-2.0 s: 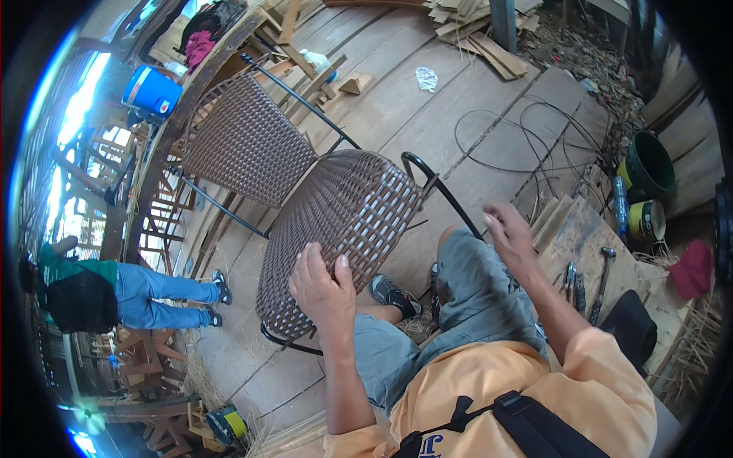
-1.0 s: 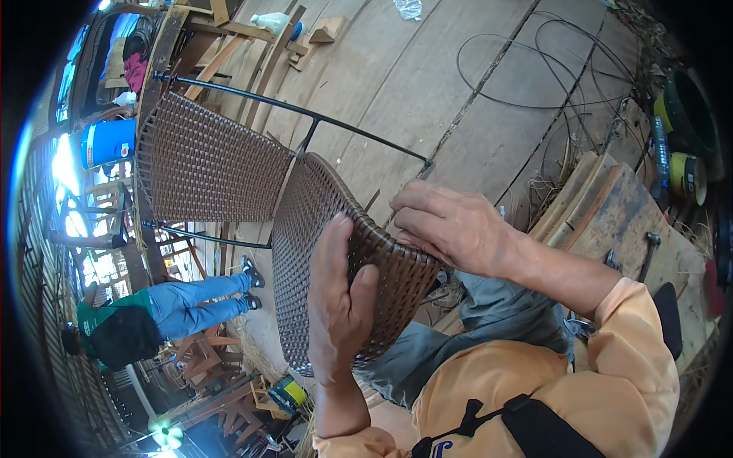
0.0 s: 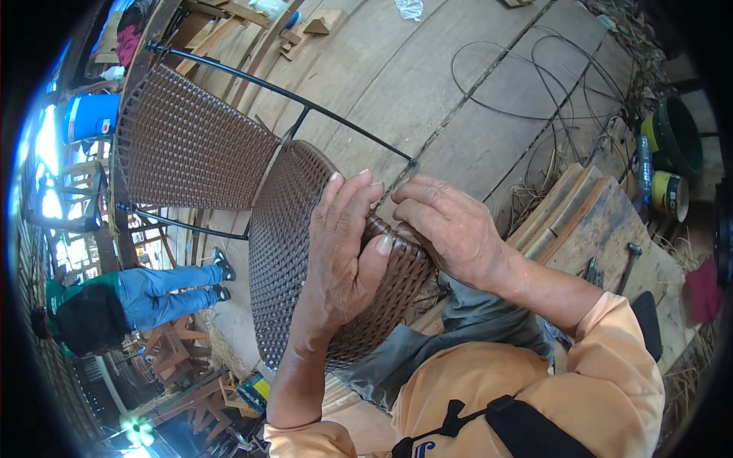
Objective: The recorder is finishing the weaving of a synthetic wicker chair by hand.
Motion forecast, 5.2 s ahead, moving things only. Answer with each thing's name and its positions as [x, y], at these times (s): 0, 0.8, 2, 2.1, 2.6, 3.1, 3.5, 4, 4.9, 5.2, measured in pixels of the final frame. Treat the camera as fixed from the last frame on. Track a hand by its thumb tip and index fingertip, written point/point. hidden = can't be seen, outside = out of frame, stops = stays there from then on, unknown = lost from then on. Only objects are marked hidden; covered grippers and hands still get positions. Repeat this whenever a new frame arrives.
brown wicker chair with black metal frame: [281, 206] [273, 210] [264, 234] [267, 231] [278, 197] [269, 197] [266, 200] [271, 195] [275, 221] [283, 222]
left hand: [382, 239]/[376, 191] [380, 247]/[376, 195] [392, 258]/[371, 226] [391, 260]/[371, 231] [392, 275]/[371, 245] [399, 276]/[348, 226] [367, 276]/[327, 243] [402, 266]/[352, 225] [447, 330]/[458, 321] [415, 272]/[436, 268]
right hand: [409, 233]/[406, 212] [412, 239]/[392, 216] [413, 228]/[394, 212] [413, 232]/[394, 215] [410, 242]/[406, 220] [413, 249]/[408, 222] [416, 244]/[414, 219] [410, 236]/[409, 214] [473, 207]/[453, 214] [462, 229]/[465, 194]

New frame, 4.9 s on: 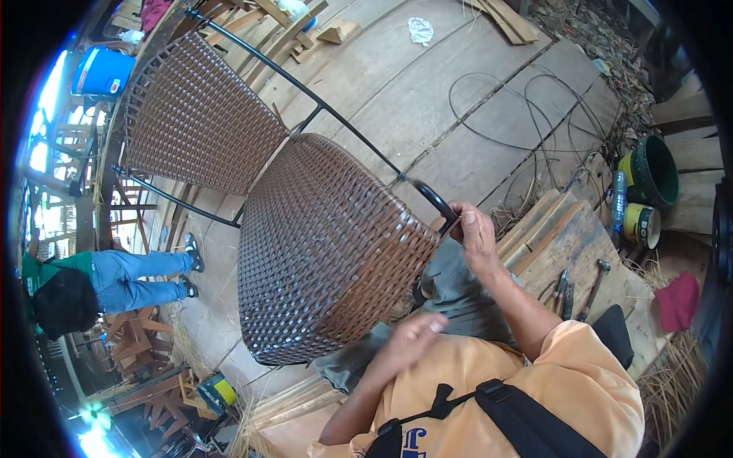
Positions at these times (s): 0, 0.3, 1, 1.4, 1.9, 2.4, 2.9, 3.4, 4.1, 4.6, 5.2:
brown wicker chair with black metal frame: [286, 200] [285, 208] [270, 236] [265, 251] [275, 235] [243, 273] [254, 256] [251, 259] [221, 287] [227, 286] [278, 215]
left hand: [433, 321]/[443, 314] [403, 270]/[422, 268] [440, 294]/[455, 281] [417, 305]/[420, 288] [394, 327]/[400, 318] [284, 345]/[276, 333] [243, 320]/[270, 313] [251, 327]/[267, 317] [284, 351]/[255, 333] [267, 344]/[259, 335] [233, 310]/[235, 304]
right hand: [467, 207]/[447, 216] [463, 217]/[465, 191] [439, 193]/[439, 180] [453, 175]/[455, 159] [475, 164]/[475, 141] [487, 152]/[484, 127] [476, 161]/[470, 138] [480, 165]/[477, 140] [506, 164]/[504, 140] [476, 178]/[490, 150] [464, 186]/[470, 152]

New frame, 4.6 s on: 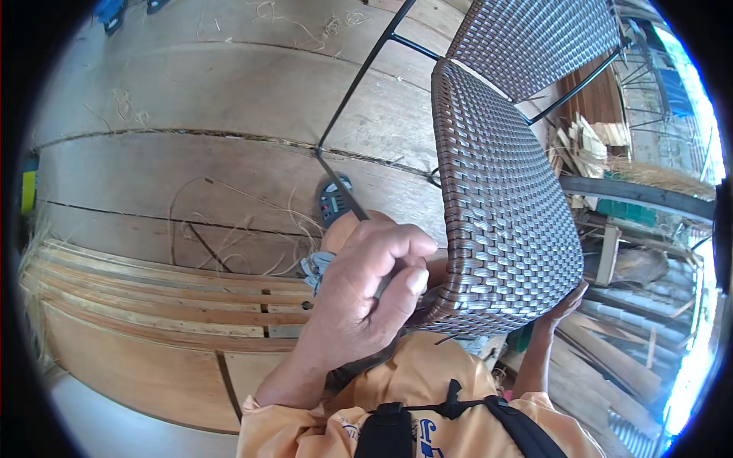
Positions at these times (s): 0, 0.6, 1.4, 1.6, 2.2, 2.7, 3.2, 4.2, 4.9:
brown wicker chair with black metal frame: [498, 143] [494, 139] [511, 138] [488, 102] [478, 58] [507, 103] [507, 108] [519, 131] [519, 131]
left hand: [420, 278]/[427, 254] [430, 158]/[427, 150] [422, 263]/[423, 247] [413, 238]/[411, 206] [507, 213]/[524, 182] [514, 267]/[516, 237] [515, 280]/[519, 251] [435, 228]/[432, 241] [508, 226]/[494, 206]
right hand: [560, 277]/[575, 276] [560, 277]/[578, 272] [584, 243]/[577, 237] [605, 199]/[587, 190] [499, 216]/[469, 193] [503, 234]/[476, 220] [470, 217]/[472, 211] [526, 290]/[522, 282] [516, 284]/[513, 278]

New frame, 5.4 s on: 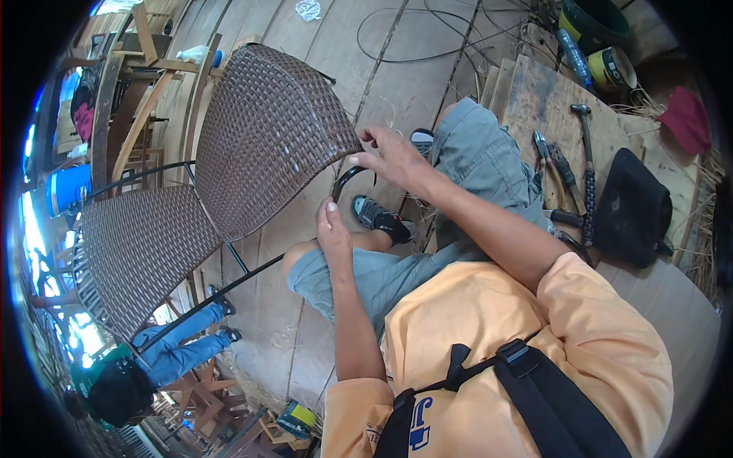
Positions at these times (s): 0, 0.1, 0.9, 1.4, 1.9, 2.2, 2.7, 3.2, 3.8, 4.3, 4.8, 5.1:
brown wicker chair with black metal frame: [235, 177] [235, 177] [228, 186] [231, 185] [226, 189] [229, 189] [227, 197] [229, 190] [202, 163] [189, 151] [177, 150] [176, 145]
left hand: [330, 206]/[332, 201] [332, 207]/[332, 202] [337, 173]/[298, 154] [337, 161]/[299, 151] [340, 168]/[324, 148] [341, 163]/[328, 146] [318, 191]/[303, 183] [354, 180]/[345, 184] [309, 153]/[307, 163] [279, 123]/[277, 134] [226, 81]/[205, 71] [226, 78]/[217, 69]
right hand: [358, 155]/[365, 136] [356, 156]/[368, 128] [361, 146]/[361, 145] [367, 145]/[369, 145] [370, 145]/[370, 146] [372, 146]/[371, 145] [371, 140]/[371, 139] [365, 160]/[368, 127] [308, 114]/[324, 87] [262, 79]/[289, 62] [258, 74]/[283, 54] [254, 78]/[276, 52]

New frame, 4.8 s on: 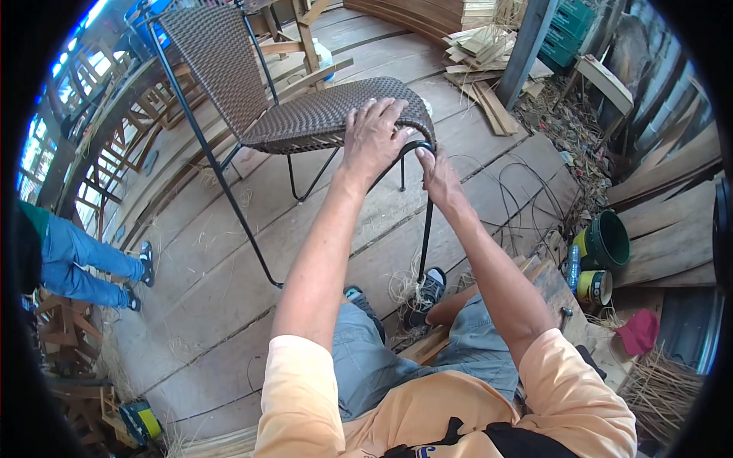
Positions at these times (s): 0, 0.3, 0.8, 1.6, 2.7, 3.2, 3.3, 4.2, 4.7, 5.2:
brown wicker chair with black metal frame: [292, 120] [297, 115] [291, 125] [274, 204] [266, 222] [257, 222] stops
left hand: [408, 131]/[406, 106] [406, 127]/[407, 113] [408, 152]/[407, 135] [391, 259]/[369, 233] [224, 285]/[214, 276] [133, 232]/[125, 234] [136, 232]/[127, 234] [130, 228]/[116, 228] [124, 220]/[109, 223] [173, 247]/[156, 247]
right hand: [421, 149]/[434, 148] [417, 149]/[434, 143] [421, 181]/[433, 166] [404, 294]/[410, 268] [363, 351]/[366, 338] [390, 260]/[383, 259] [386, 239]/[379, 236] [363, 234]/[358, 224] stops

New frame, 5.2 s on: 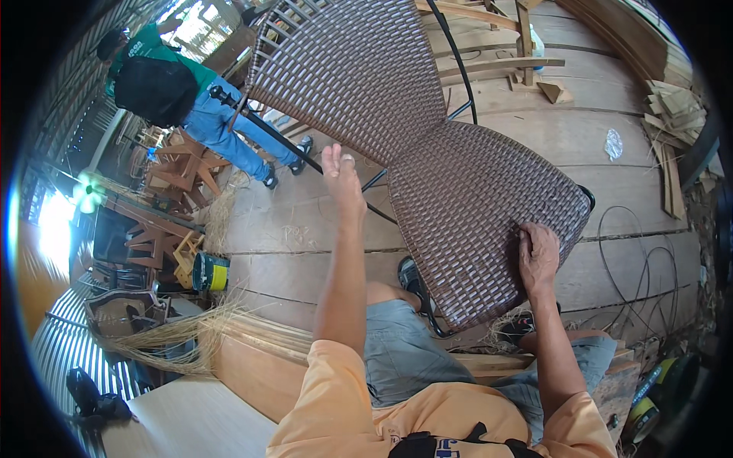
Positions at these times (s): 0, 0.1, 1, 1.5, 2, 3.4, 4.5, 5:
brown wicker chair with black metal frame: [441, 174] [445, 177] [441, 173] [449, 166] [450, 168] [458, 177] [441, 151] [435, 150]
left hand: [348, 156]/[329, 148] [354, 152]/[332, 145] [338, 139]/[315, 130] [321, 131]/[317, 132] [320, 123]/[322, 126] [426, 290]/[423, 289] [347, 227]/[346, 237] [339, 215]/[340, 220]
right hand: [525, 237]/[526, 226] [526, 237]/[527, 226] [523, 240]/[524, 229] [520, 240]/[522, 231] [523, 238]/[527, 230] [560, 216]/[568, 197] [500, 265]/[516, 263] [484, 262]/[503, 260]

